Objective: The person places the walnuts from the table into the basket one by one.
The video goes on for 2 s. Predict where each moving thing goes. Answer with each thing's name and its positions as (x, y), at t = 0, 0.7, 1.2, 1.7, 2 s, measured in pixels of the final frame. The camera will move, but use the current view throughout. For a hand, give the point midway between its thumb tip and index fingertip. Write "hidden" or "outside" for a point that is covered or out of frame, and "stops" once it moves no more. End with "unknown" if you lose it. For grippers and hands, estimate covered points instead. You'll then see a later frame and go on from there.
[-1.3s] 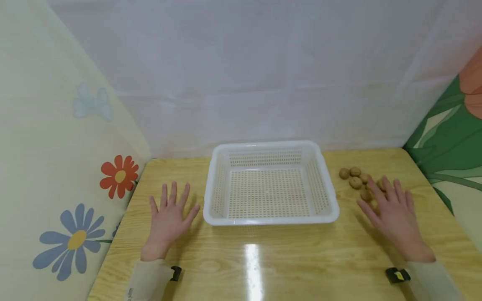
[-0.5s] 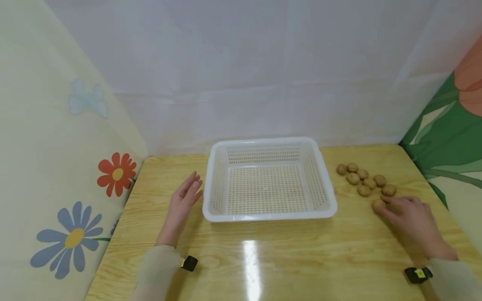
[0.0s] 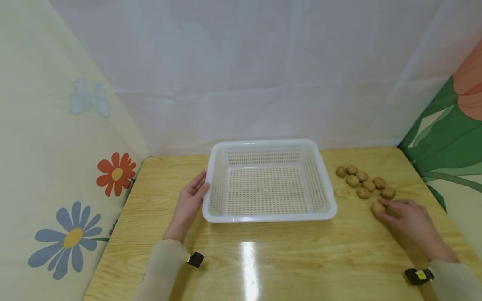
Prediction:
brown walnut: (377, 208) (361, 184) (321, 158) (273, 150) (250, 160)
right hand: (370, 207) (355, 184) (315, 157) (266, 149) (243, 160)

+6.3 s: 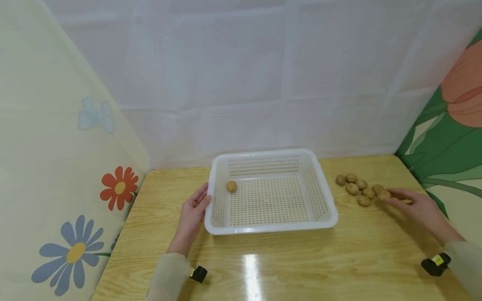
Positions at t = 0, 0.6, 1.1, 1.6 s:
brown walnut: (383, 196) (363, 183) (324, 168) (281, 161)
right hand: (378, 195) (358, 182) (319, 166) (274, 160)

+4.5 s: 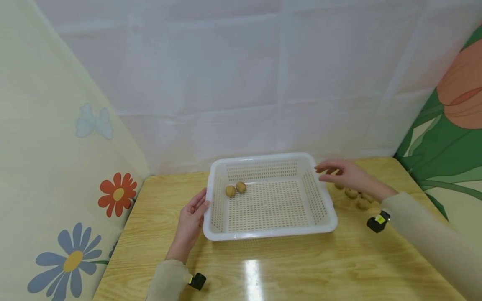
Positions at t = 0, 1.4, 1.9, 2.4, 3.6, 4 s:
brown walnut: hidden (378, 193) (378, 192) (370, 186) (301, 168) (277, 169)
right hand: (309, 174) (370, 190) (371, 189) (363, 184) (293, 166) (270, 168)

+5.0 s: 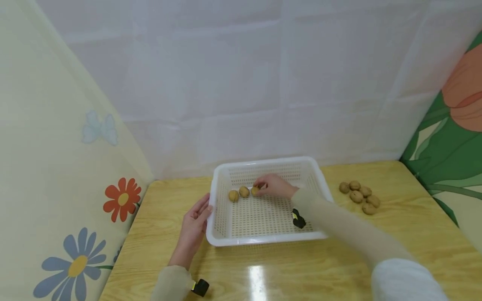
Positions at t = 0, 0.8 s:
right hand: (246, 191) (256, 181)

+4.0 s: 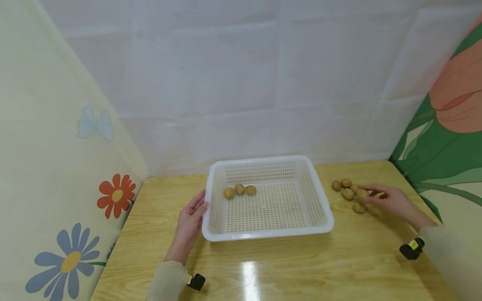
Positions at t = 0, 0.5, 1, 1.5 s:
brown walnut: (361, 194) (345, 183) (314, 173) (285, 168)
right hand: (354, 193) (337, 181) (305, 172) (277, 168)

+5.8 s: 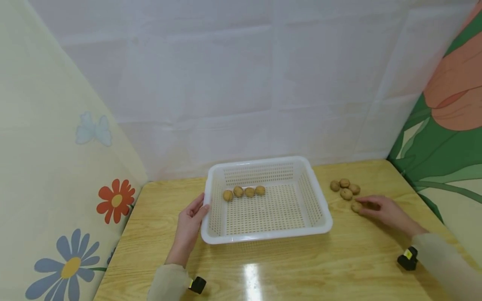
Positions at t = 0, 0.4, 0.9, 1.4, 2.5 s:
brown walnut: (356, 207) (356, 204) (346, 190) (316, 173) (267, 176)
right hand: (349, 207) (350, 204) (341, 187) (309, 171) (258, 176)

